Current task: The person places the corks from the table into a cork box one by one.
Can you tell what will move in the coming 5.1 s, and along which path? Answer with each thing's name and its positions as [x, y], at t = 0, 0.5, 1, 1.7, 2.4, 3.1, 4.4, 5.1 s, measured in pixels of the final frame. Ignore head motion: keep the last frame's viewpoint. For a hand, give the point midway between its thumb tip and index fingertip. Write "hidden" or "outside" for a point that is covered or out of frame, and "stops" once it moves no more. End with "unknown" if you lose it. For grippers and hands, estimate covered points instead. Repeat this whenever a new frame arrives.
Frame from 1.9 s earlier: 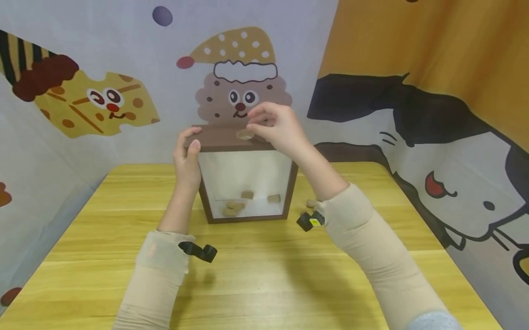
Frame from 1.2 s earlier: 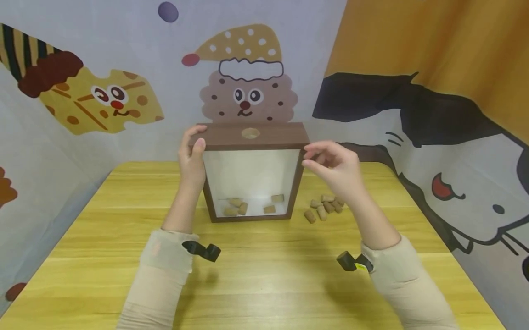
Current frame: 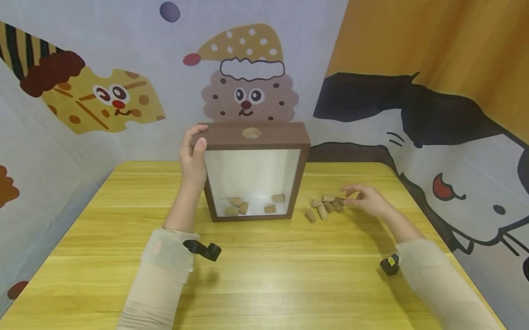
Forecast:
tan cork: [340, 201] [340, 200] [341, 196] [332, 184] [302, 158] [264, 118] [275, 201] [275, 201]
right hand: [345, 196] [341, 200] [342, 195] [334, 185] [305, 158] [265, 118] [285, 130] [314, 186]

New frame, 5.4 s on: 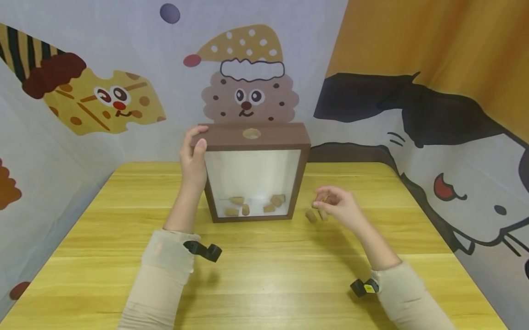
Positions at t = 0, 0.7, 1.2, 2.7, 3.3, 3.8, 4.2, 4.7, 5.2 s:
tan cork: [311, 216] [311, 216] [310, 215] [307, 175] [278, 127] [256, 115] [253, 124] [267, 201] [267, 201]
right hand: [316, 199] [314, 213] [313, 216] [313, 176] [282, 126] [260, 115] [257, 118] [271, 123] [301, 158]

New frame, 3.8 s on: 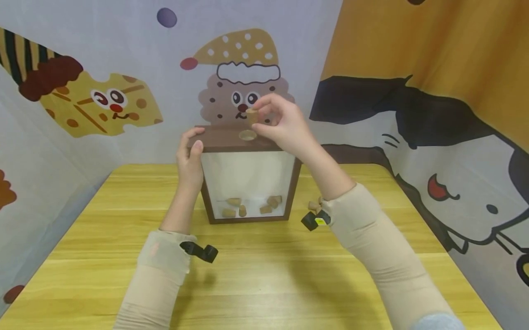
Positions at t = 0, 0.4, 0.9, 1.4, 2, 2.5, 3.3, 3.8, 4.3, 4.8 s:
tan cork: [252, 117] [248, 126] [263, 202] stops
pale tan cork: [318, 213] [318, 213] [318, 213] [318, 213] [318, 213] [318, 213] [319, 213] [320, 214] [314, 204] [297, 181]
right hand: [255, 117] [252, 121] [266, 126] [296, 159] [319, 197] [323, 210] [321, 213] [322, 214] [316, 205] [301, 184]

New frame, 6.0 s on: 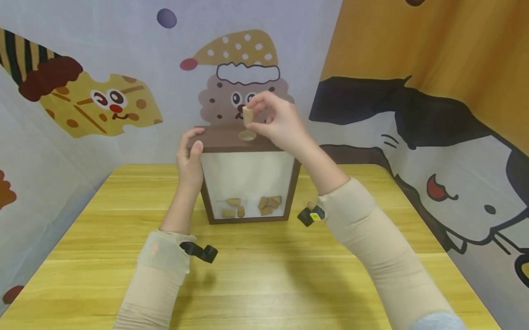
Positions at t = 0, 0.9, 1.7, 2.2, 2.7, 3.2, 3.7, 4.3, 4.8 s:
pale tan cork: [248, 115] [252, 212] stops
brown cork: hidden hidden [332, 208] [332, 208] [332, 208] [333, 208] [333, 207] [334, 196] [323, 190]
right hand: [250, 117] [264, 124] [319, 178] [336, 192] [339, 200] [335, 206] [336, 208] [337, 197] [327, 191]

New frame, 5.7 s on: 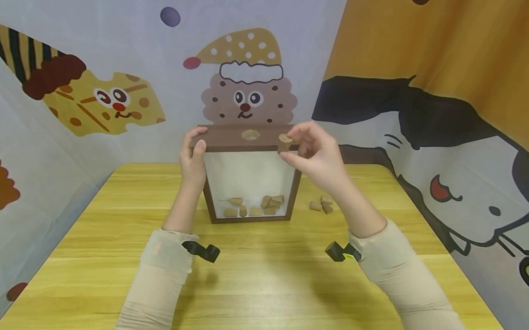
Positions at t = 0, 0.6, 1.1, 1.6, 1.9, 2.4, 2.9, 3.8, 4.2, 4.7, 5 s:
brown cork: [284, 143] [253, 121] [251, 155] [246, 202] stops
brown cork: [326, 208] [326, 208] [326, 208] [326, 208] [326, 208] [326, 208] [326, 208] [326, 207] [328, 207] [326, 198] [322, 191]
right hand: [288, 146] [256, 121] [253, 122] [271, 127] [292, 150] [319, 187] [331, 197] [328, 205] [329, 205] [327, 198] [324, 190]

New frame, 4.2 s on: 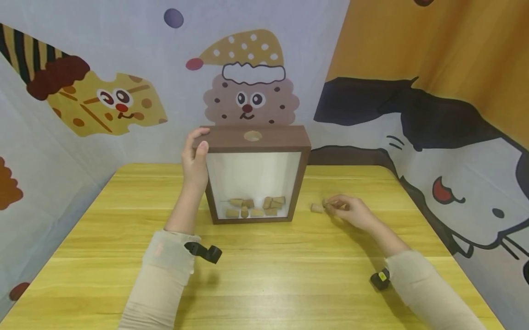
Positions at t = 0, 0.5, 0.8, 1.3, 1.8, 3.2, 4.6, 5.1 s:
brown cork: [330, 208] [328, 199] [325, 192] [313, 173] [290, 135] [226, 204] stops
right hand: [331, 207] [329, 199] [327, 191] [316, 173] [291, 135] [262, 122] [328, 199] [330, 201]

